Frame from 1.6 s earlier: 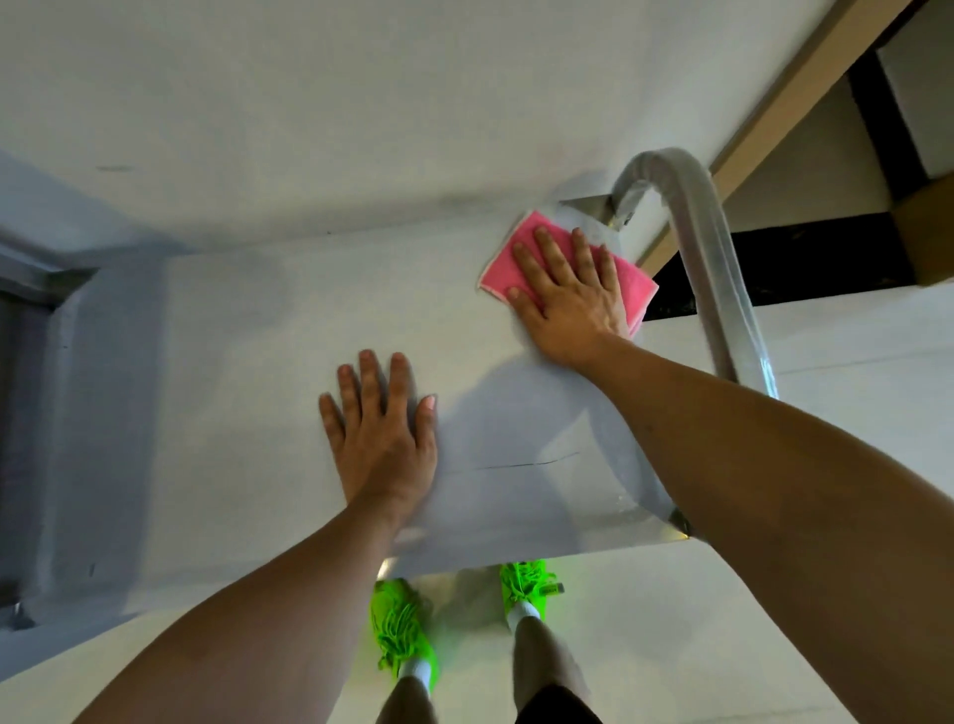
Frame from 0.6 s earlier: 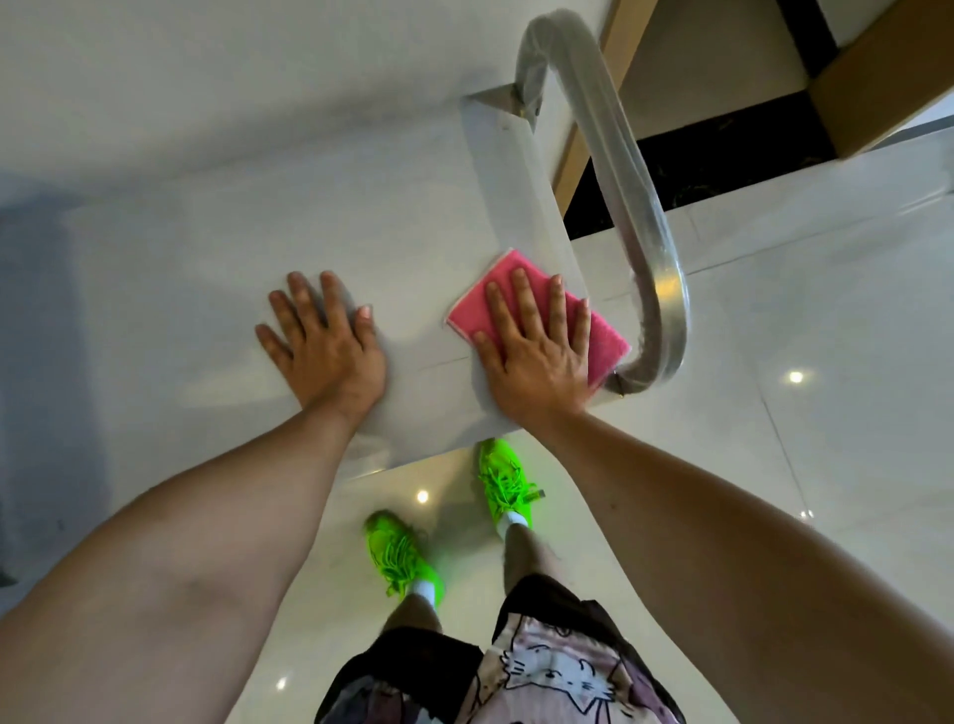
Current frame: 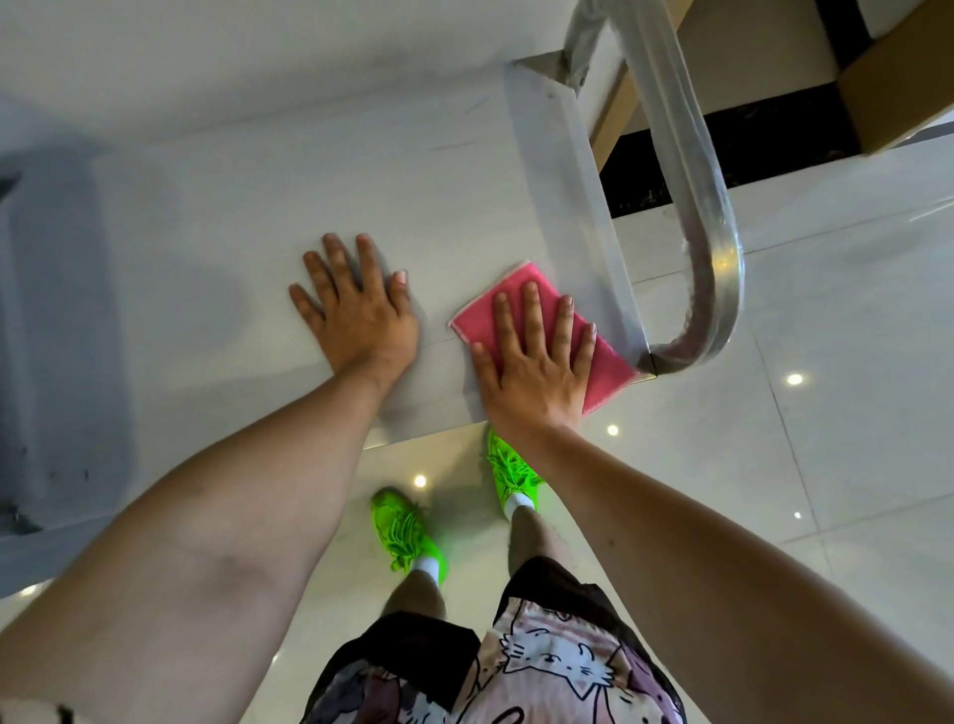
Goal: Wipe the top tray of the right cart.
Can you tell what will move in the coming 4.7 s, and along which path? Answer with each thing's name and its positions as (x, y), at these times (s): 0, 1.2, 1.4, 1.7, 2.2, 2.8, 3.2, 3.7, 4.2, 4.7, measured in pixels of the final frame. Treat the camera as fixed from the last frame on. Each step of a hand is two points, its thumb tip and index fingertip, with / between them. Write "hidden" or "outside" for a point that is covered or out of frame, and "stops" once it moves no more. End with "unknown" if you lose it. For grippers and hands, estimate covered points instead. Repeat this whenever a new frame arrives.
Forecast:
pink cleaning cloth: (543, 339) (404, 232) (365, 173) (327, 187) (320, 305) (261, 395) (201, 445) (135, 400) (79, 280) (74, 243)
left hand: (395, 277)/(357, 241) (315, 319)/(317, 273) (313, 318)/(314, 274) (313, 315)/(314, 270) (187, 363)/(170, 334) (110, 417)/(84, 391) (69, 496)/(70, 485) (63, 502)/(73, 500) (77, 477)/(85, 484) (88, 468)/(102, 481)
right hand: (482, 339)/(508, 293) (351, 260)/(345, 209) (311, 197)/(308, 146) (272, 212)/(265, 162) (266, 334)/(261, 277) (205, 433)/(196, 371) (143, 494)/(129, 435) (83, 468)/(65, 422) (32, 339)/(3, 284) (12, 298)/outside

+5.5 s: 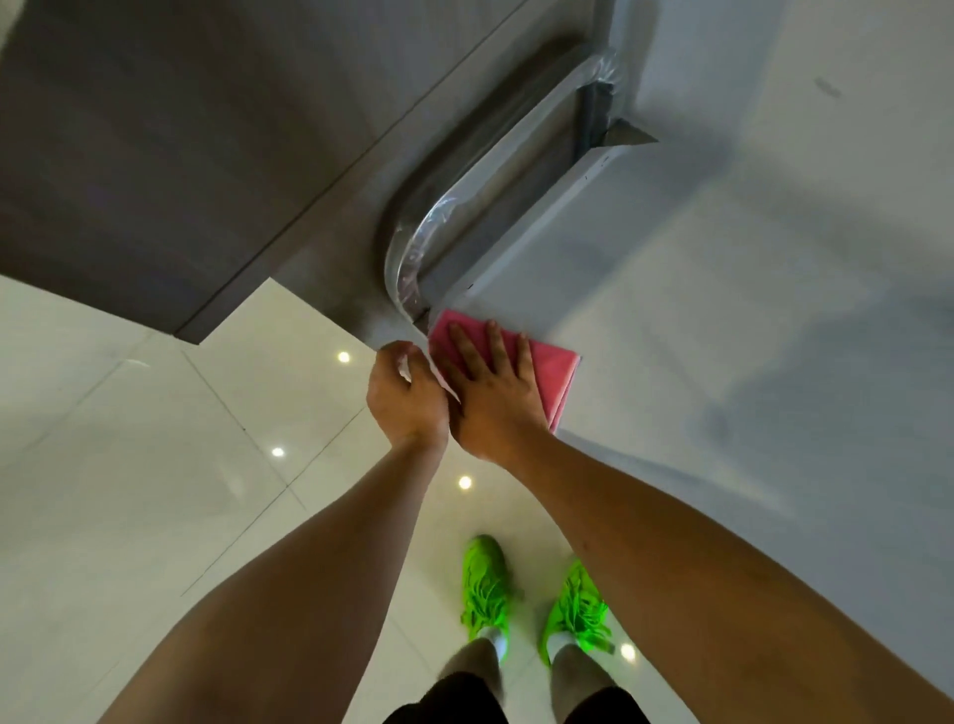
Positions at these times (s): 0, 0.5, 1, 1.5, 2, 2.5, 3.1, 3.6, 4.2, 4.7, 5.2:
pink cleaning cloth: (504, 369) (590, 439) (714, 365) (714, 249) (586, 232) (525, 350) (612, 448) (708, 562) outside outside outside
left hand: (406, 353)/(416, 346) (504, 351)/(490, 335) (550, 318)/(528, 296) (587, 292)/(563, 267) (529, 294)/(510, 272) (473, 304)/(473, 285) (581, 335)/(576, 310) (703, 436)/(695, 402) (921, 632)/(881, 563) (919, 609)/(890, 543) (808, 449)/(790, 408)
right hand: (443, 392)/(441, 335) (537, 451)/(537, 401) (659, 369)/(671, 321) (664, 241)/(680, 200) (526, 246)/(541, 191) (458, 406)/(445, 347) (550, 487)/(534, 433) (682, 608)/(646, 542) outside/(801, 680) (819, 704)/(854, 640) (892, 557)/outside

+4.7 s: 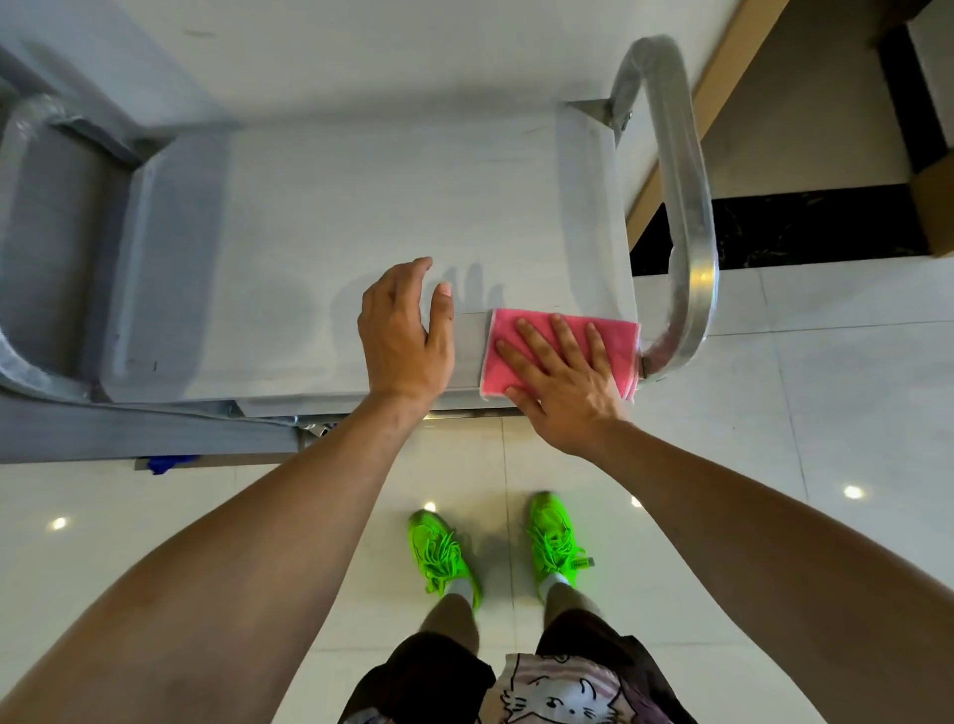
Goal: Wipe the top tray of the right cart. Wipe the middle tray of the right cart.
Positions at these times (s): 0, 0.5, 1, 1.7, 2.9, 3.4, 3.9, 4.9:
pink cleaning cloth: (560, 355) (543, 274) (544, 154) (336, 153) (231, 291) (254, 367) (268, 370) (316, 515)
left hand: (439, 284)/(427, 265) (339, 251)/(337, 237) (368, 183)/(358, 173) (224, 211)/(214, 211) (108, 295)/(109, 295) (80, 412)/(105, 392) (124, 478)/(130, 463) (190, 542)/(187, 509)
right hand: (511, 386)/(506, 337) (483, 275)/(502, 231) (485, 149)/(511, 118) (278, 177)/(289, 138) (173, 346)/(177, 291) (211, 440)/(201, 358) (237, 411)/(214, 354) (300, 510)/(316, 489)

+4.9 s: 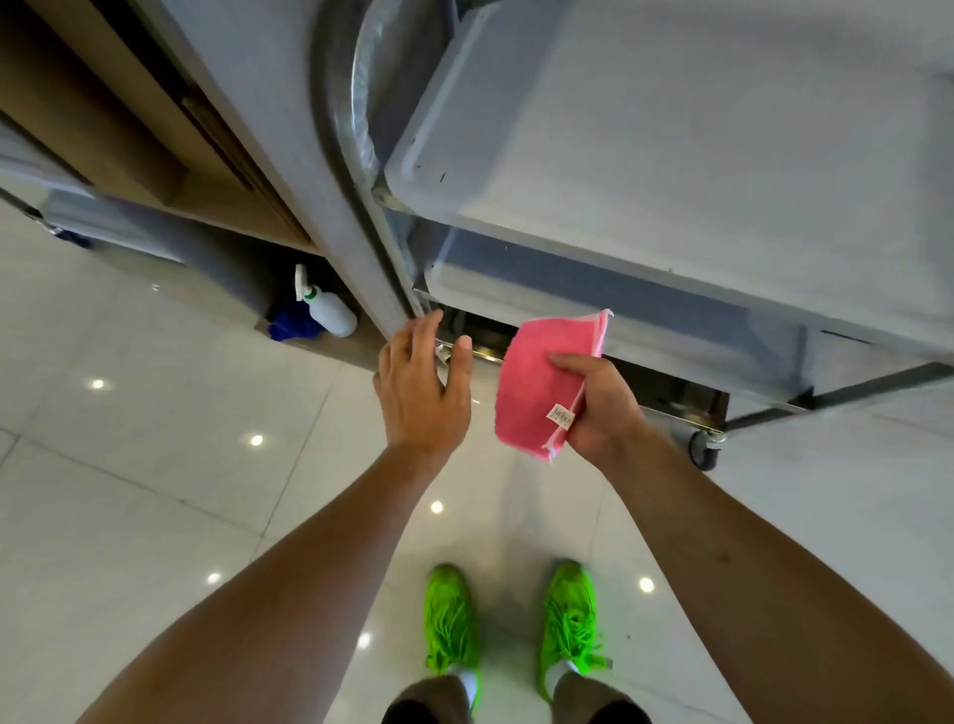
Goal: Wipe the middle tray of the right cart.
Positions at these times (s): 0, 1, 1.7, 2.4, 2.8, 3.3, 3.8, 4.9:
pink cleaning cloth: (547, 381) (543, 307) (511, 271) (471, 295) (474, 287) (494, 266) (500, 255) (515, 260)
left hand: (460, 336)/(439, 315) (495, 303)/(482, 278) (413, 268)/(381, 249) (409, 217)/(402, 244) (406, 222)/(399, 236) (402, 223)/(393, 227) (439, 270)/(439, 252) (470, 244)/(466, 225)
right hand: (544, 364)/(548, 357) (550, 293)/(546, 282) (508, 252)/(504, 248) (439, 302)/(438, 266) (437, 291)/(437, 257) (460, 269)/(464, 236) (464, 260)/(470, 226) (477, 264)/(478, 231)

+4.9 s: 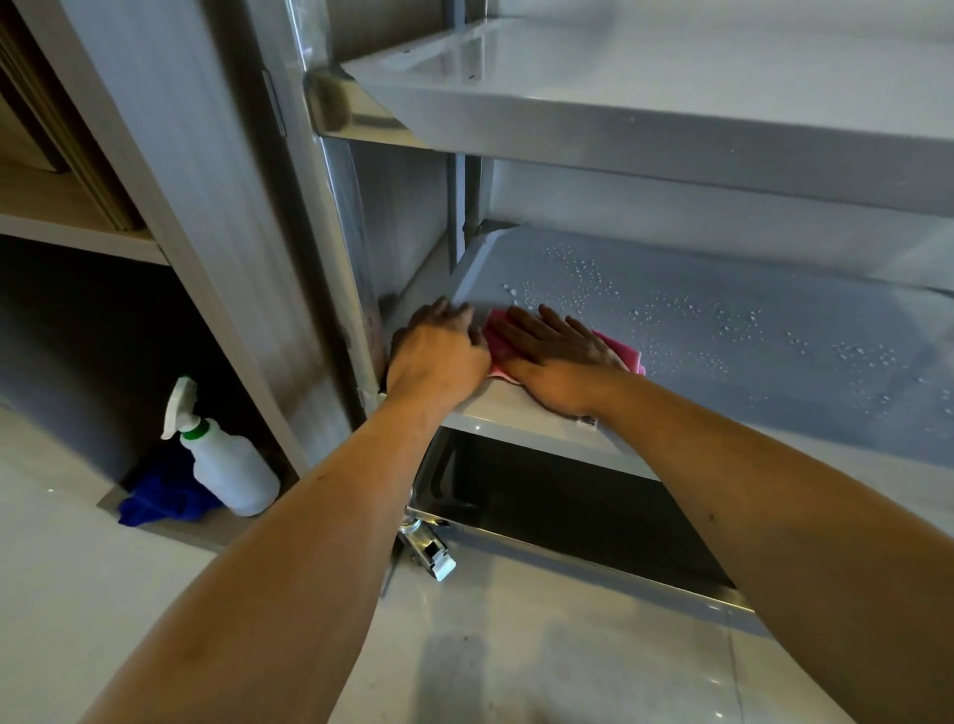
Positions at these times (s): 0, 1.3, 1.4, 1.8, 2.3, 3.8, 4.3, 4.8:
pink cleaning cloth: (558, 349) (547, 273) (547, 270) (551, 267) (544, 262) (592, 251) (690, 272) (713, 275)
left hand: (480, 324)/(472, 302) (531, 347)/(499, 303) (532, 346)/(500, 313) (521, 298)/(495, 285) (517, 299)/(498, 281) (520, 299)/(499, 287) stops
right hand: (494, 352)/(492, 311) (505, 282)/(504, 251) (503, 276)/(505, 248) (503, 286)/(499, 251) (503, 280)/(497, 247) (553, 250)/(557, 229) (648, 264)/(658, 243) (665, 268)/(674, 248)

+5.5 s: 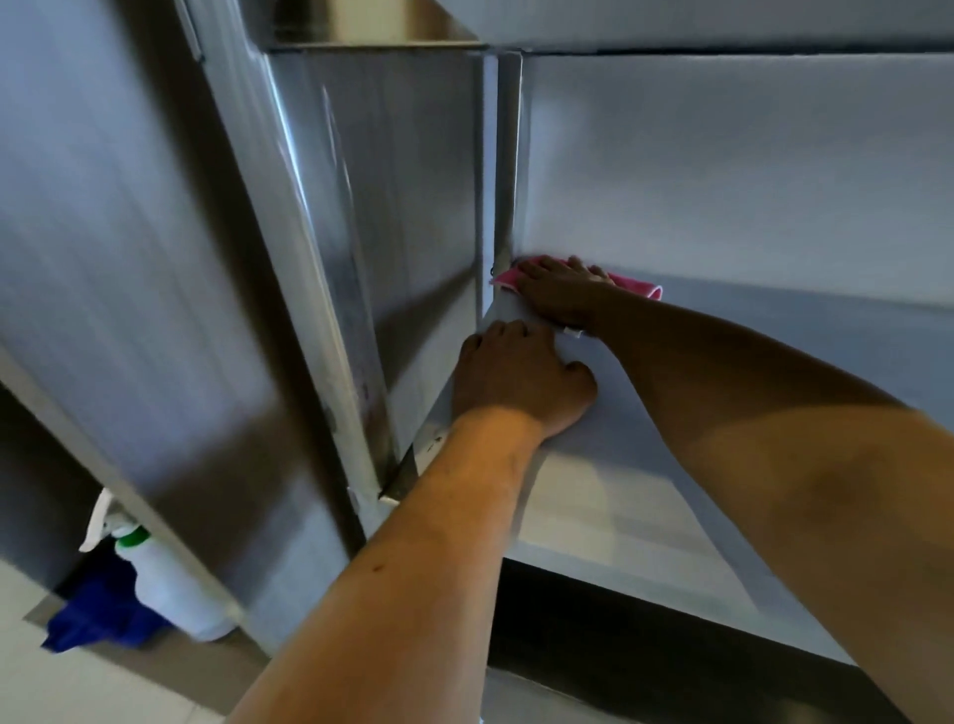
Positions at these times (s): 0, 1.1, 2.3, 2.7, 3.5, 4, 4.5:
pink cleaning cloth: (574, 284) (644, 422) (780, 367) (787, 308) (845, 454) (912, 528) outside
left hand: (571, 351)/(547, 345) (560, 314)/(544, 339) (703, 376)/(677, 356) (702, 377)/(665, 387) (695, 373)/(661, 367) (696, 375)/(660, 364) (813, 398)/(732, 395)
right hand: (513, 287)/(517, 263) (556, 426)/(538, 374) (710, 371)/(691, 332) (730, 302)/(723, 279) (748, 442)/(735, 384) (807, 515)/(787, 432) outside

